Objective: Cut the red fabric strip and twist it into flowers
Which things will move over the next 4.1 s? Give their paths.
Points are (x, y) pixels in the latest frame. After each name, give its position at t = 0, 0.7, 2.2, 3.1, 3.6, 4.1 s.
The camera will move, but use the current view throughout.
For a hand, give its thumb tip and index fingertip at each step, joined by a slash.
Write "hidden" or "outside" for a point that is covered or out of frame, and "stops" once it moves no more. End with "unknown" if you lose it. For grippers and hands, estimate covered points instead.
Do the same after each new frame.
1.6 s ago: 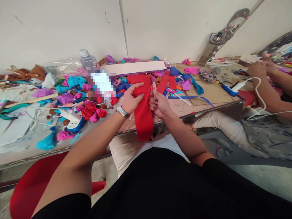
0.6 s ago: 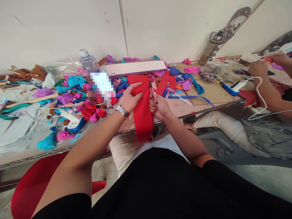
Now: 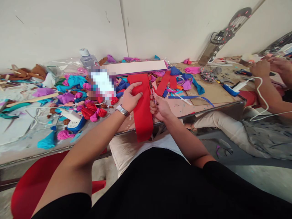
red fabric strip: (143, 113) (143, 113) hidden hidden (149, 101) hidden
red fabric strip: (142, 105) (142, 105) hidden (154, 77) stops
pink-handled scissors: (152, 93) (152, 93) (156, 95) (157, 93) (170, 92) (171, 101)
right hand: (153, 92)/(151, 99) (152, 93)/(151, 98) (156, 93)/(154, 100) (158, 91)/(155, 98) (171, 96)/(170, 97) (169, 104)/(167, 99)

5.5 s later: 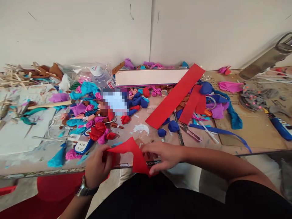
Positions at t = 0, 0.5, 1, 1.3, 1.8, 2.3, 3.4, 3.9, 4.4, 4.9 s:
red fabric strip: (132, 148) (131, 143) (129, 143) (130, 141) (133, 141) (131, 149) (113, 163) (114, 154) (109, 153) (104, 154)
dark blue fabric flower: (173, 127) (173, 127) (173, 127) (168, 120) (160, 110) (159, 106) stops
left hand: (109, 152)/(110, 147) (110, 152)/(110, 148) (110, 152)/(107, 148) (111, 151)/(108, 147) (113, 154)/(110, 144) (113, 164)/(107, 156) (77, 167)/(65, 161) (72, 161)/(62, 149) (67, 159)/(55, 152) (153, 163)/(156, 152)
right hand: (149, 170)/(143, 160) (158, 134)/(157, 129) (161, 141)/(164, 139) (162, 132)/(160, 125) (160, 117)/(157, 114) (148, 148)/(143, 144) (163, 162)/(157, 166) (168, 148)/(161, 146) (163, 153)/(157, 151) (161, 155)/(156, 152)

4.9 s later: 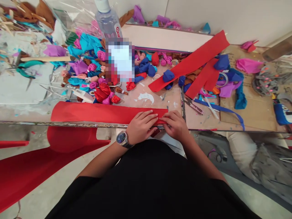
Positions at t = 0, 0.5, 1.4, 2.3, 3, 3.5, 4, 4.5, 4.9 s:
red fabric strip: (110, 114) (117, 117) (136, 121) (113, 114) (106, 116) (108, 115) stops
left hand: (155, 127)/(160, 118) (144, 124)/(147, 122) (95, 120)/(91, 117) (75, 101)/(70, 98) (157, 126)/(158, 112) (158, 122)/(158, 110) stops
right hand: (163, 122)/(159, 119) (170, 124)/(167, 122) (180, 112)/(180, 112) (166, 112)/(166, 112) (163, 114)/(163, 114) (163, 114)/(161, 113) (162, 114)/(159, 113) stops

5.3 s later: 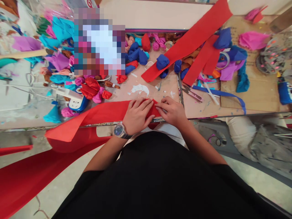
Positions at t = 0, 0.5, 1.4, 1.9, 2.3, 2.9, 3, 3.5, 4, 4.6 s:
right hand: (158, 107)/(155, 105) (158, 108)/(154, 105) (163, 109)/(158, 108) (160, 106)/(155, 105) (165, 109)/(160, 108) (166, 108)/(164, 105) (166, 107)/(164, 105) (163, 108)/(162, 105) (160, 108)/(161, 102) (160, 107)/(160, 102)

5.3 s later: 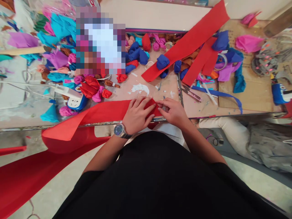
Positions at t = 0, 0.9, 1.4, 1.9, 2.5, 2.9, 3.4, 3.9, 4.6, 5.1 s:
right hand: (159, 108)/(155, 103) (159, 109)/(153, 105) (158, 106)/(155, 102) (157, 105)/(152, 100) (157, 107)/(151, 102) (157, 107)/(151, 102) (156, 109)/(151, 102) (159, 107)/(151, 104) (159, 101)/(153, 99) (158, 103)/(152, 101)

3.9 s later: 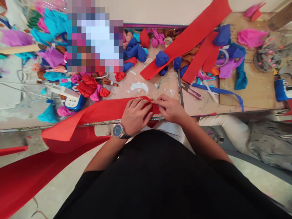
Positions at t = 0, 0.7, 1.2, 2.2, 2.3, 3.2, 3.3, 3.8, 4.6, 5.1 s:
left hand: (151, 113)/(153, 105) (152, 115)/(155, 105) (152, 115)/(154, 104) (152, 115)/(153, 105) (152, 114)/(153, 105) (151, 113)/(152, 104) (151, 113)/(152, 104) (152, 113)/(151, 100) stops
right hand: (159, 106)/(150, 103) (158, 99)/(152, 98) (157, 101)/(151, 99) (156, 104)/(150, 100) (156, 104)/(150, 100) (154, 105)/(150, 100) (155, 105)/(150, 100) (158, 103)/(151, 101) (165, 113)/(157, 111) (159, 110)/(151, 104)

